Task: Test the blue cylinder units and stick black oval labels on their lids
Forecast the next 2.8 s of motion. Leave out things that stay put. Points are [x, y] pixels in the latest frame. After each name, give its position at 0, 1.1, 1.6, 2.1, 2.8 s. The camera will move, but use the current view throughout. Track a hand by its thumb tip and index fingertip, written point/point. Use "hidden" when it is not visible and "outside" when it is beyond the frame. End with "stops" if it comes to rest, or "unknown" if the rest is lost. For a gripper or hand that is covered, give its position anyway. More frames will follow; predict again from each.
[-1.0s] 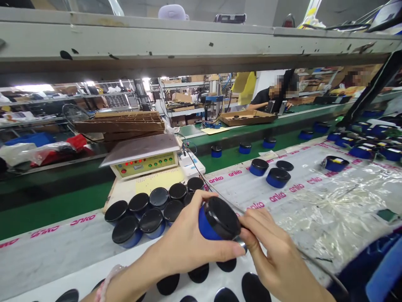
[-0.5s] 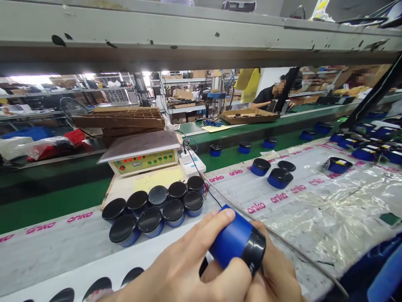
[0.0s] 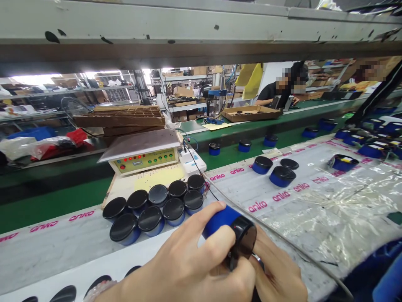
blue cylinder unit with black lid: [230, 232] [236, 239] [225, 267] [198, 233] [198, 239]
black test cable with plug: [258, 260] [216, 197] [231, 212] [251, 232] [242, 240]
left hand: [227, 249]/[244, 262] [226, 249]/[236, 281] [228, 298]/[237, 242] [205, 253]/[197, 195] [196, 246]/[200, 203]
right hand: [248, 253]/[242, 256] [254, 259]/[241, 249] unknown

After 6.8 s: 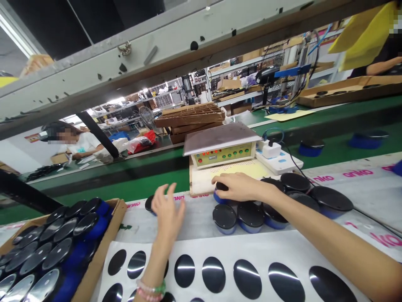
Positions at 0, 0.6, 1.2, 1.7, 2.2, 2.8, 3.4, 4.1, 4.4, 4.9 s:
blue cylinder unit with black lid: [222, 192] [203, 208] [171, 198] [153, 206] [149, 219] stops
blue cylinder unit with black lid: [225, 219] [225, 219] [225, 219] [225, 219] [226, 219] [235, 201] [230, 200] stops
blue cylinder unit with black lid: [310, 148] [310, 148] [310, 148] [310, 148] [310, 148] [310, 148] [338, 197] [255, 226] [261, 229] [269, 227]
black test cable with plug: [371, 218] [371, 218] [371, 218] [371, 218] [371, 218] hidden hidden hidden [333, 257] [329, 251]
left hand: [179, 199]/[172, 186] [210, 215]/[195, 188] [178, 199]/[165, 193] [161, 208]/[148, 201] [231, 233]/[227, 196] [240, 199]/[238, 184] [271, 197]/[323, 217] [236, 198]/[263, 200] [273, 231]/[255, 193] [277, 247]/[274, 206]
right hand: [219, 191]/[213, 186] [201, 203]/[192, 200] [208, 189]/[190, 171] [356, 202]/[339, 194] unknown

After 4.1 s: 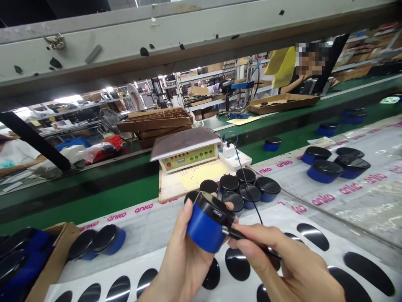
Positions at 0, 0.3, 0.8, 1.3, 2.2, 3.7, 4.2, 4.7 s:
blue cylinder unit with black lid: [209, 221] [211, 223] [219, 219] [217, 227] [183, 222] hidden hidden hidden
blue cylinder unit with black lid: [272, 144] [272, 144] [272, 144] [272, 144] [272, 144] [200, 224] [199, 213] [207, 215]
black test cable with plug: hidden [252, 234] [252, 229] [246, 240] [324, 207] [228, 223] [226, 209] [234, 221]
left hand: [190, 199]/[213, 196] [211, 224]/[206, 191] [221, 236]/[213, 201] [214, 239]/[239, 246] [183, 236]/[187, 214] [183, 208]/[200, 196] [218, 235]/[191, 189] [224, 244]/[211, 217]

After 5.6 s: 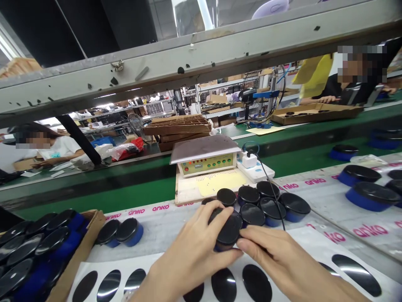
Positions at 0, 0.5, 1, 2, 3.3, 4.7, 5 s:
blue cylinder unit with black lid: [226, 229] [211, 239] stops
blue cylinder unit with black lid: [371, 196] [371, 196] [385, 199] [208, 214] [213, 210] [275, 269] [271, 262]
black test cable with plug: [245, 243] [294, 211] [277, 213] [234, 219] [241, 216] hidden [280, 188]
left hand: [240, 253]/[237, 208] [197, 209]/[192, 198] [211, 205]/[208, 196] [205, 202]/[218, 196] [220, 222]/[236, 231] [283, 294]/[274, 242] [254, 231]/[251, 207]
right hand: [241, 236]/[246, 256] [290, 214]/[301, 230] [374, 193]/outside [232, 226]/[249, 242] [230, 209]/[231, 221] unknown

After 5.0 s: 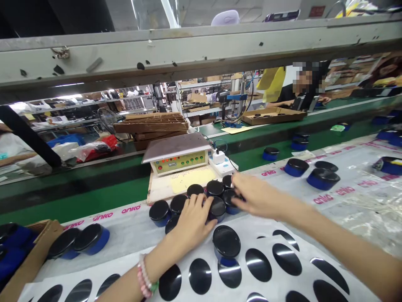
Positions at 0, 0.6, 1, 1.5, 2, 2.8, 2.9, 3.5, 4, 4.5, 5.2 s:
blue cylinder unit with black lid: [248, 196] [248, 196] [248, 196] [248, 196] hidden hidden hidden hidden hidden [246, 195] [235, 187]
blue cylinder unit with black lid: [229, 182] [229, 182] [230, 183] [233, 174] [209, 190] [112, 250] stops
blue cylinder unit with black lid: [215, 189] [215, 189] [215, 189] [215, 189] [214, 190] [213, 192] [211, 190] [221, 185] [226, 192] stops
blue cylinder unit with black lid: [232, 201] [239, 204] [240, 212] [240, 212] [240, 212] [240, 212] [240, 212] [240, 212] [239, 213] [241, 219] [241, 219]
black test cable with plug: [235, 180] [245, 200] [243, 185] [240, 169] [223, 172] [214, 188] [212, 188] [222, 177] [236, 199] [247, 194] [247, 178]
left hand: [216, 220]/[214, 200] [219, 224]/[216, 198] [221, 198]/[220, 184] [232, 197]/[224, 169] [221, 203]/[218, 171] [159, 223]/[160, 204] [170, 217]/[173, 199] [206, 201]/[206, 182] [218, 225]/[221, 197] [217, 221]/[228, 197] [250, 202]/[244, 168]
right hand: [236, 192]/[240, 187] [240, 213]/[247, 210] [227, 189]/[230, 185] [230, 177]/[230, 168] [206, 181]/[221, 182] [209, 193]/[211, 188] [206, 194]/[209, 189] [221, 184]/[222, 184] [232, 211]/[236, 205] [243, 203]/[250, 202] [232, 185]/[246, 185]

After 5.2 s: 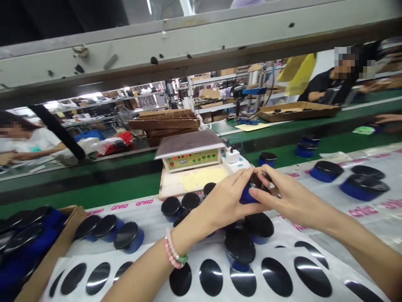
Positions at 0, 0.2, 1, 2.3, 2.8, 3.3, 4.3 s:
blue cylinder unit with black lid: [252, 190] [237, 195] [128, 217] stops
blue cylinder unit with black lid: [267, 160] [267, 160] [267, 160] [262, 162] [190, 203] [168, 215] [181, 193]
black test cable with plug: [267, 180] [248, 179] [254, 212] [288, 155] [248, 174] [201, 211] [215, 196]
left hand: [270, 208]/[264, 170] [253, 213]/[249, 178] [167, 213]/[166, 195] [254, 209]/[247, 184] [180, 181]/[213, 191] [167, 195]/[196, 188] [191, 210]/[199, 213]
right hand: [249, 187]/[265, 188] [229, 187]/[247, 189] [243, 220]/[254, 217] [261, 161]/[277, 161] [241, 177]/[244, 200] [198, 219]/[224, 238] [207, 196]/[210, 207]

